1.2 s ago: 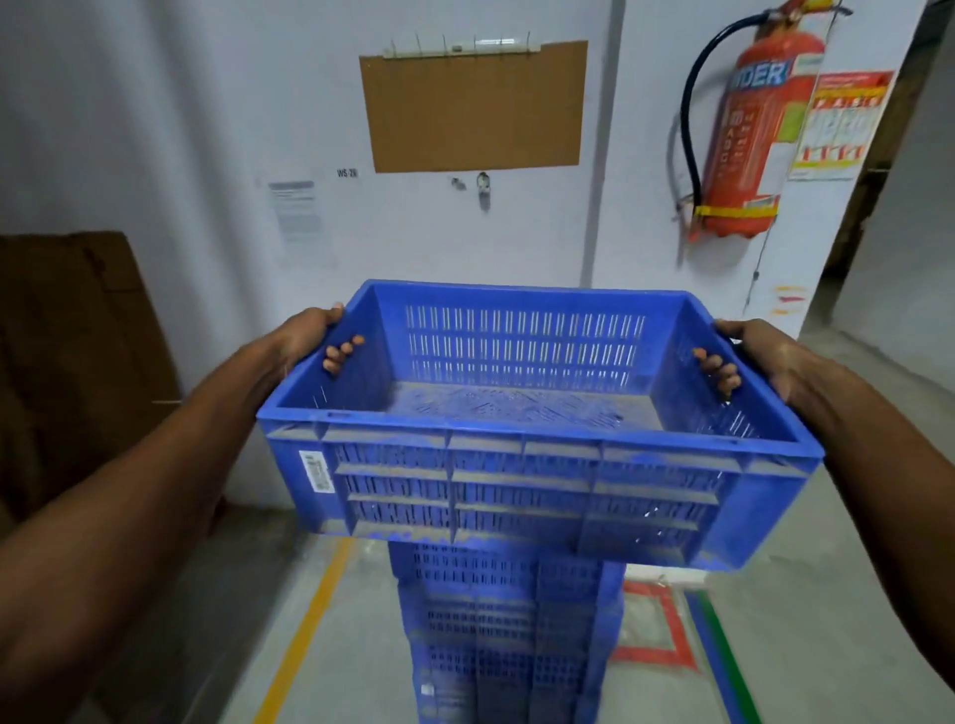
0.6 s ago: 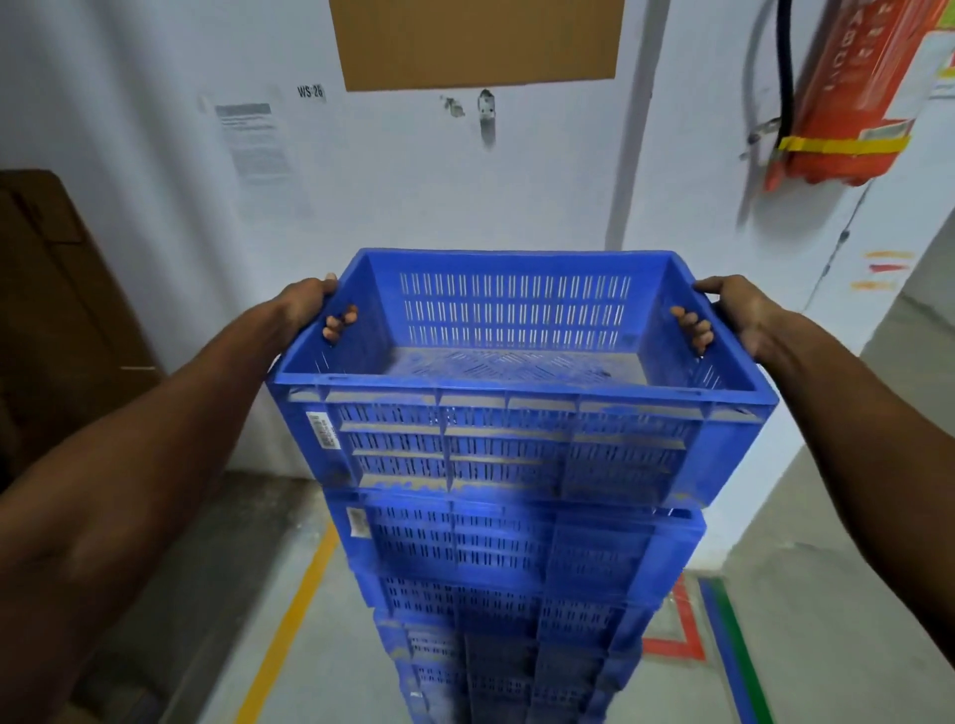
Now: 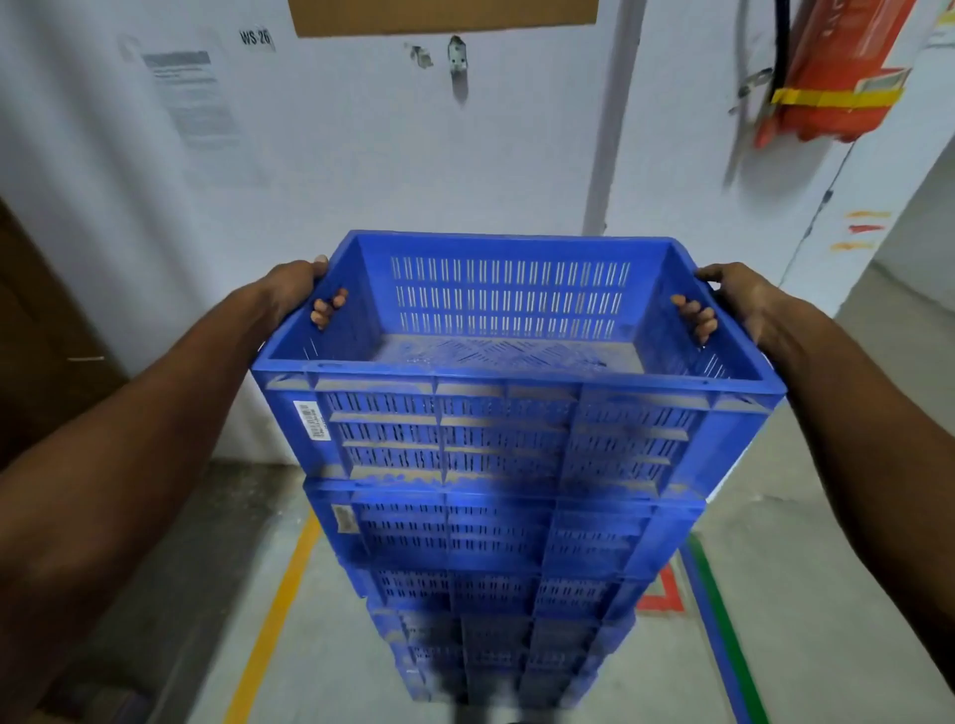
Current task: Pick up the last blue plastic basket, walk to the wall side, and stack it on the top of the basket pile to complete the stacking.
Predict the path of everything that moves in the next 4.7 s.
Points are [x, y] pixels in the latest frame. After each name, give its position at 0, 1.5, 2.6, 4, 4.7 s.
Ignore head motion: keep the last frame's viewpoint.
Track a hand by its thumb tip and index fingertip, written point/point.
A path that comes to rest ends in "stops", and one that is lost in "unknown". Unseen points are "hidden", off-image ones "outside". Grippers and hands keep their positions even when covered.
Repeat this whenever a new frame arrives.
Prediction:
left hand: [325, 259]/[342, 294] [288, 331]/[305, 335] [295, 326]/[304, 318] [312, 326]/[327, 330] [298, 323]/[314, 318]
right hand: [692, 277]/[680, 302] [742, 361]/[729, 319] [757, 368]/[735, 333] [762, 359]/[742, 320] [749, 368]/[729, 330]

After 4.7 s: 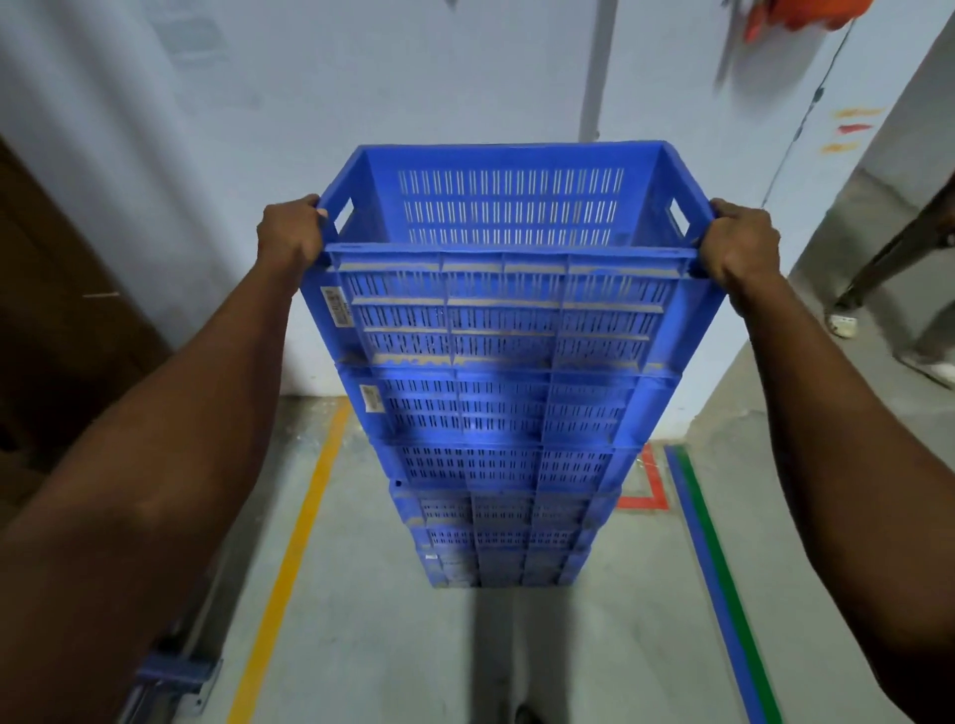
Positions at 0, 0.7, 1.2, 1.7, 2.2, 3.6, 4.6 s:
left hand: [314, 215]/[326, 214] [321, 343]/[343, 344] [383, 446]/[378, 423] [386, 449]/[374, 435] [373, 433]/[366, 411] [311, 251]/[331, 229] [307, 237]/[334, 233]
right hand: [711, 238]/[698, 209] [721, 328]/[698, 331] [633, 450]/[636, 434] [640, 443]/[645, 429] [653, 438]/[649, 425] [720, 246]/[713, 210] [730, 226]/[701, 221]

